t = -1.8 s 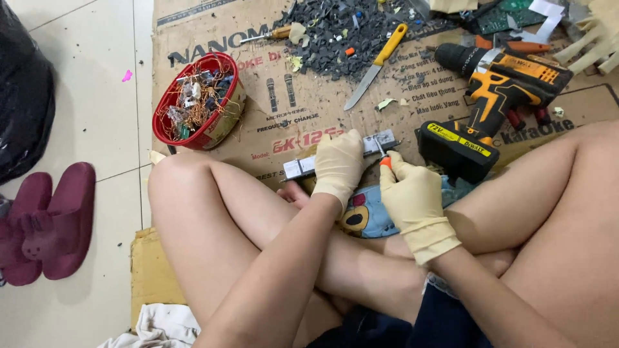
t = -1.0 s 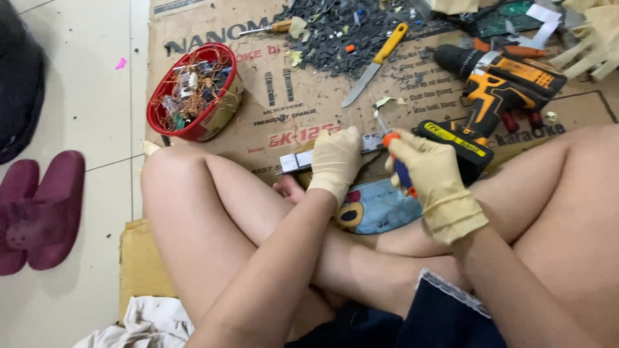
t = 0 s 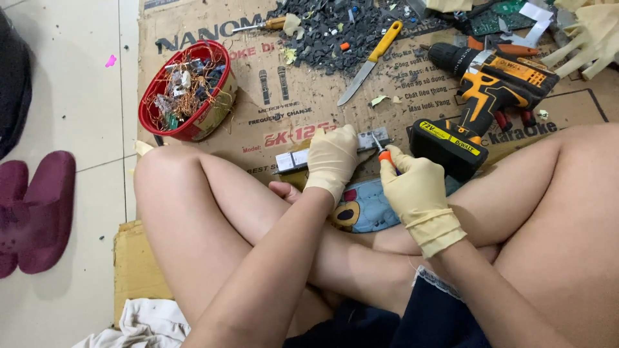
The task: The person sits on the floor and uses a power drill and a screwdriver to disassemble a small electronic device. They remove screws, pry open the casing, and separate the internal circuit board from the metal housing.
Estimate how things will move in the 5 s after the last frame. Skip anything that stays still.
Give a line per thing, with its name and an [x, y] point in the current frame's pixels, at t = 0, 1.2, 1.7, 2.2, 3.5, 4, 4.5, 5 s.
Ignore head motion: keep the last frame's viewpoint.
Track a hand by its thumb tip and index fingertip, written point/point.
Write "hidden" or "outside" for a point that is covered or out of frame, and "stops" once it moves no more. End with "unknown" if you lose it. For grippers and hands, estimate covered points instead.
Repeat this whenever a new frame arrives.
orange and blue screwdriver: [386, 158] [407, 152] [413, 179] stops
circuit board in metal housing: [332, 151] [328, 140] [335, 124] [343, 109] [359, 110] [365, 112] [359, 128] [320, 143]
left hand: [367, 154]/[345, 142] [368, 146]/[346, 130] [394, 135]/[355, 114] [419, 134]/[373, 97] [443, 139]/[393, 105] [448, 140]/[394, 114] [413, 151]/[383, 118] [358, 150]/[338, 138]
right hand: [387, 161]/[390, 149] [401, 156]/[408, 136] [425, 126]/[434, 88] [467, 98]/[487, 61] [473, 103]/[498, 77] [504, 114]/[503, 77] [450, 137]/[473, 100] [455, 87]/[461, 91]

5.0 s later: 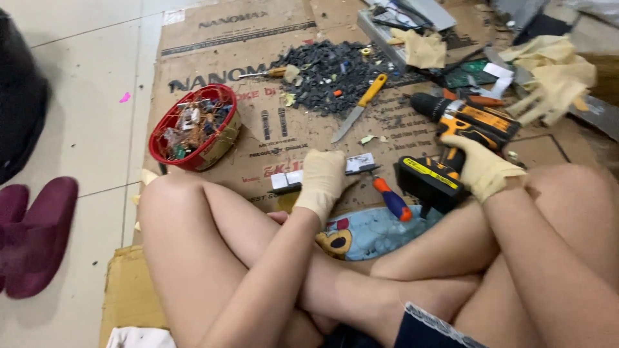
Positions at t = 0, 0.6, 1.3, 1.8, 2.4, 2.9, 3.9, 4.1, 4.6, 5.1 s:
yellow and black cordless drill: [458, 143] [480, 120] [431, 208] [421, 206] [424, 200] [428, 202] [415, 207] [417, 207] [422, 210] [421, 210]
circuit board in metal housing: [323, 173] [307, 167] [305, 169] [311, 171] [327, 160] [330, 160] [330, 162] stops
left hand: [356, 180]/[338, 169] [325, 153]/[317, 151] [336, 151]/[335, 150] [336, 169]/[297, 163] [345, 168]/[317, 168] [347, 166]/[319, 168] [346, 171]/[315, 169] [346, 175]/[314, 170] [348, 181]/[313, 171] [347, 181]/[314, 170]
right hand: [434, 132]/[440, 136] [475, 116]/[464, 116] [417, 192]/[432, 200] [409, 193]/[417, 197] [411, 191]/[422, 197] [420, 182]/[421, 202] [409, 190]/[413, 204] [398, 199]/[399, 203] [402, 200]/[403, 200] [403, 199]/[401, 196]

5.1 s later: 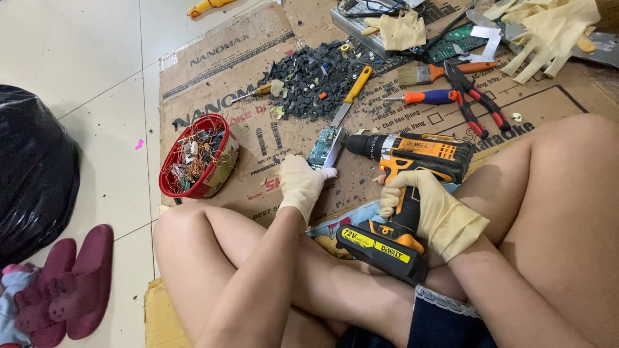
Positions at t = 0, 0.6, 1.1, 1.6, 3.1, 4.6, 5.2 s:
yellow and black cordless drill: [406, 191] [411, 174] [390, 166] [386, 164] [383, 166] [391, 123] [445, 107]
left hand: [339, 173]/[307, 169] [346, 160]/[303, 157] [339, 145]/[315, 142] [337, 146]/[315, 141] [324, 148]/[306, 140] [341, 173]/[303, 153] [328, 185]/[311, 163]
right hand: [392, 182]/[389, 179] [402, 169]/[409, 173] [400, 172]/[413, 181] [397, 176]/[407, 178] [396, 158]/[411, 178] [424, 118]/[426, 123] [452, 102]/[461, 110]

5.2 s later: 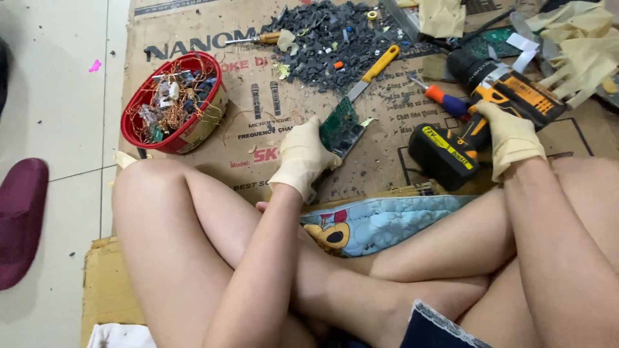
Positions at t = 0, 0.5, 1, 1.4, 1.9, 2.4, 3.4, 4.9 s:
orange and blue screwdriver: [444, 99] [430, 101] [416, 89] [364, 164] [352, 162] [348, 162] [354, 177] [357, 170]
left hand: [334, 165]/[319, 135] [335, 181]/[316, 150] [329, 184]/[305, 145] [331, 182]/[309, 152] [330, 184]/[308, 158] stops
right hand: [481, 105]/[484, 115] [433, 101]/[452, 102] [406, 96]/[424, 97] [360, 175]/[360, 164] [358, 171]/[354, 157] [353, 164]/[357, 164] [351, 184]/[357, 175] [355, 174]/[361, 174]

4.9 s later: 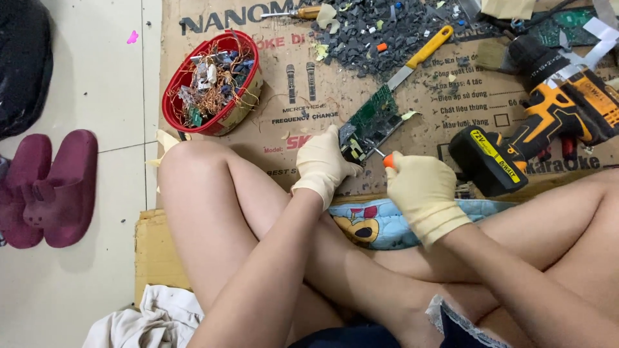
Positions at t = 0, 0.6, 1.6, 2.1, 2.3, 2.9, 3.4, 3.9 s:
orange and blue screwdriver: [391, 162] [405, 148] [401, 141] [399, 137] [393, 121] [384, 137] [390, 146] [416, 159]
circuit board in metal housing: [356, 138] [353, 137] [352, 138] [350, 139] [345, 137] [343, 135] [348, 132] [351, 137]
left hand: [357, 173]/[337, 144] [361, 173]/[338, 141] [356, 176]/[339, 148] [356, 175]/[337, 143] [351, 175]/[333, 142] [348, 174]/[330, 143] [358, 171]/[336, 143] [357, 178]/[332, 130]
right hand: [387, 163]/[393, 163] [403, 155]/[408, 143] [383, 151]/[386, 155] [402, 137]/[414, 143] [402, 128]/[404, 117] [387, 142]/[387, 134] [388, 154]/[393, 133] [412, 135]/[414, 154]

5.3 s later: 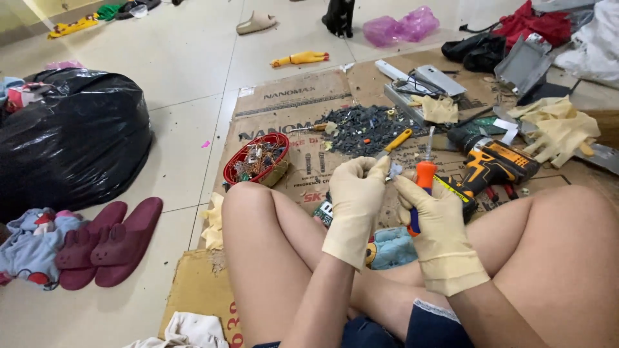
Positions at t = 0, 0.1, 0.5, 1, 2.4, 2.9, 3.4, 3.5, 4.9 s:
orange and blue screwdriver: [424, 181] [429, 184] [447, 199] [468, 207] [421, 211] [424, 206] [421, 205] [427, 206] [433, 210]
circuit board in metal housing: [327, 209] [327, 209] [327, 209] [327, 209] [327, 209] [327, 209] [327, 209] [327, 209] [365, 194]
left hand: [384, 161]/[384, 168] [387, 170]/[386, 175] [359, 177]/[356, 175] [373, 179]/[335, 141] [397, 199]/[395, 208] [400, 200]/[397, 210] [388, 198]/[383, 205] [377, 195]/[371, 204] [361, 209]/[353, 190]
right hand: [395, 177]/[407, 182] [399, 186]/[412, 187] [430, 194]/[451, 208] [449, 203]/[446, 207] [405, 213]/[407, 227] [410, 211]/[411, 219] [403, 208]/[406, 220] [408, 211]/[411, 220] [423, 203]/[429, 217]

